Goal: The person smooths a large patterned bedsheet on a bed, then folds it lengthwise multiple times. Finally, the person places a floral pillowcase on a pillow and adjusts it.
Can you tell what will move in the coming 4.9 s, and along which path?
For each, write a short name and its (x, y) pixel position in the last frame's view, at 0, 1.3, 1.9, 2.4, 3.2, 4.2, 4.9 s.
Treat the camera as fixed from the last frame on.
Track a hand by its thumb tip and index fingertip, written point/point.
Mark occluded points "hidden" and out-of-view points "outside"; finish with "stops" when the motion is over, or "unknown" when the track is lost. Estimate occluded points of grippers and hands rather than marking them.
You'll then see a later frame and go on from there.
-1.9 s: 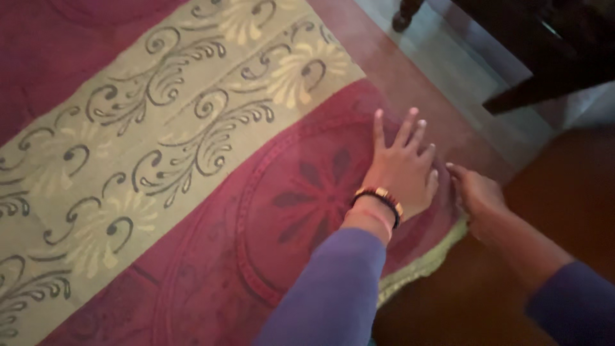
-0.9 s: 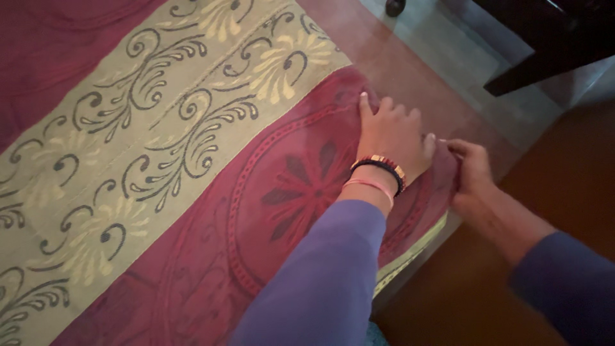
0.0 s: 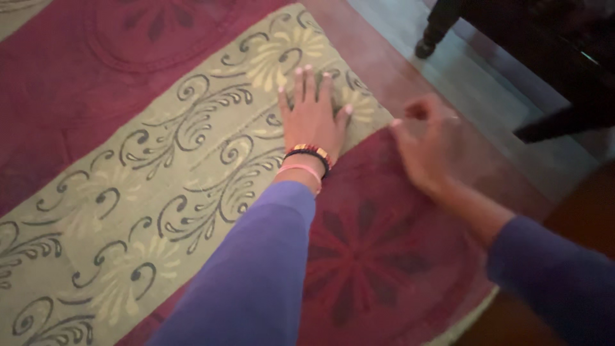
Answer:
maroon and beige patterned bedsheet: (207, 173) (158, 106) (158, 117) (153, 126) (145, 115) (147, 126) (151, 134)
left hand: (348, 108)/(326, 72) (281, 73)/(213, 21) (282, 75)/(213, 21) (282, 76)/(214, 23) (281, 78)/(215, 25) (279, 73)/(215, 26) (260, 56)/(221, 29)
right hand: (397, 122)/(410, 108) (302, 46)/(335, 38) (302, 43)/(328, 53) (305, 46)/(330, 57) (262, 7)/(278, 33) (237, 21)/outside (238, 24)/outside

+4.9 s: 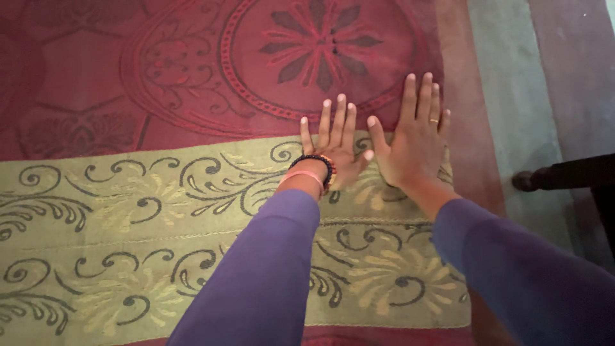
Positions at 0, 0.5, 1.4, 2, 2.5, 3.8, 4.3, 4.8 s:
maroon and beige patterned bedsheet: (221, 173) (219, 181) (215, 177) (234, 200) (273, 164) (261, 163) (256, 156) (248, 154)
left hand: (371, 154)/(350, 102) (371, 156)/(350, 104) (371, 156)/(352, 103) (371, 138)/(336, 97) (381, 109)/(278, 90) (354, 107)/(270, 75) (366, 116)/(275, 82) (367, 113)/(277, 82)
right hand: (371, 121)/(416, 74) (370, 123)/(413, 76) (371, 122)/(412, 77) (375, 124)/(422, 78) (401, 112)/(414, 53) (358, 67)/(365, 13) (358, 64)/(365, 11) (360, 69)/(364, 11)

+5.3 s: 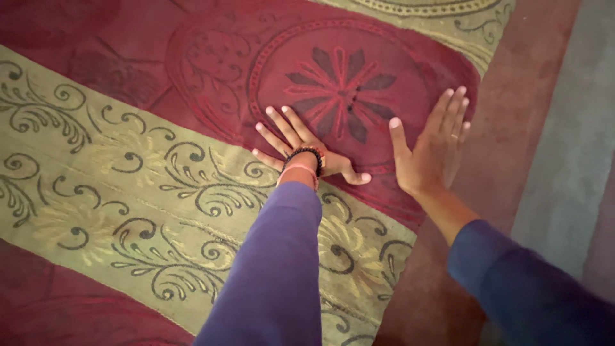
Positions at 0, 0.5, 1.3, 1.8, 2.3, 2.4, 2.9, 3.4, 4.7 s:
maroon and beige patterned bedsheet: (216, 159) (226, 115) (260, 57) (269, 39) (273, 47) (276, 47) (284, 27) (316, 3) outside
left hand: (365, 180)/(279, 108) (343, 87)/(268, 61) (394, 86)/(347, 9) (370, 81)/(347, 0) (391, 30)/(347, 2) (391, 30)/(348, 2) outside outside outside
right hand: (391, 124)/(448, 91) (409, 82)/(461, 50) (446, 57)/(493, 38) (399, 17)/outside (408, 12)/outside (414, 12)/outside (486, 2)/(479, 14) outside outside

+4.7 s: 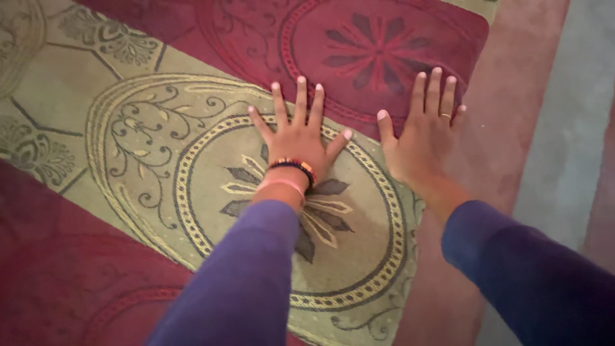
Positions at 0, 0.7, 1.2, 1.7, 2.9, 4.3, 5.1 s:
maroon and beige patterned bedsheet: (216, 163) (219, 174) (224, 171) (224, 181) (216, 152) (258, 79) (299, 37)
left hand: (349, 134)/(317, 85) (349, 124)/(324, 76) (350, 126)/(325, 78) (348, 125)/(325, 77) (347, 126)/(324, 78) (326, 45)/(297, 32) (406, 4)/outside
right hand: (380, 117)/(425, 76) (382, 115)/(426, 73) (382, 115)/(428, 72) (381, 115)/(425, 73) (359, 145)/(372, 94) (396, 59)/(412, 9) outside

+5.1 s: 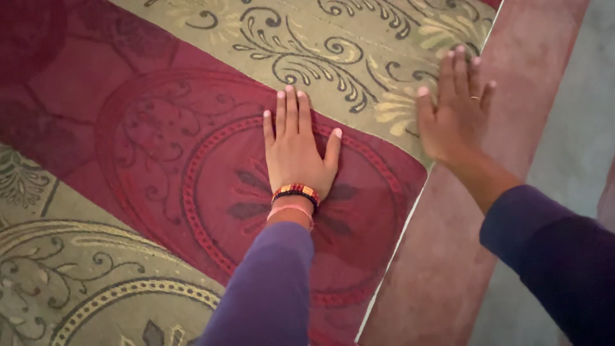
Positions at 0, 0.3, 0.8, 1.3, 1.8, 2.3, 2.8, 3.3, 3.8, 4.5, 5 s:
maroon and beige patterned bedsheet: (211, 163) (198, 169) (203, 179) (204, 162) (213, 160) (215, 151) (218, 153) (212, 150) (215, 153) (232, 105) (247, 77)
left hand: (336, 130)/(298, 88) (335, 128)/(296, 88) (336, 128)/(297, 88) (336, 128)/(297, 87) (336, 127)/(299, 86) (337, 128)/(299, 86) (336, 128)/(298, 86) (337, 127)/(300, 82) (338, 124)/(302, 86) (351, 82)/(328, 34) (367, 71)/(348, 18)
right hand: (421, 90)/(452, 49) (368, 120)/(377, 72) (373, 122)/(390, 75) (401, 94)/(431, 49) (401, 92)/(430, 48) (400, 92)/(430, 49) (400, 92)/(431, 49) (400, 92)/(430, 50) (354, 153)/(364, 101) (403, 48)/(429, 2) (408, 43)/(433, 1)

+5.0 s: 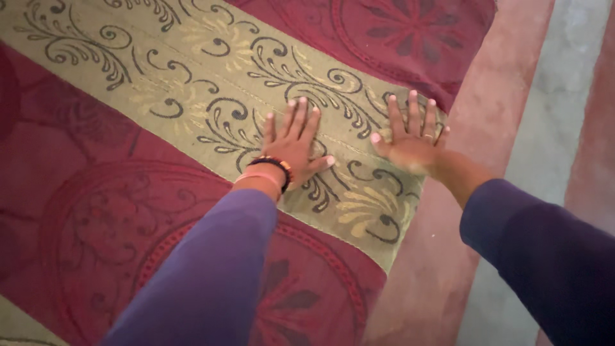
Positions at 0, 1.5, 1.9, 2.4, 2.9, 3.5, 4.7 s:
maroon and beige patterned bedsheet: (211, 163) (285, 108) (299, 84) (290, 97) (299, 91) (297, 88) (302, 68)
left hand: (332, 161)/(314, 109) (411, 79)/(382, 43) (427, 69)/(414, 30) (426, 72)/(411, 33) (425, 70)/(414, 31) (426, 58)/(414, 35) (417, 21)/outside
right hand: (370, 136)/(394, 97) (431, 76)/(442, 41) (440, 47)/(458, 15) (452, 23)/outside (431, 50)/(454, 17) (429, 35)/outside (425, 32)/outside

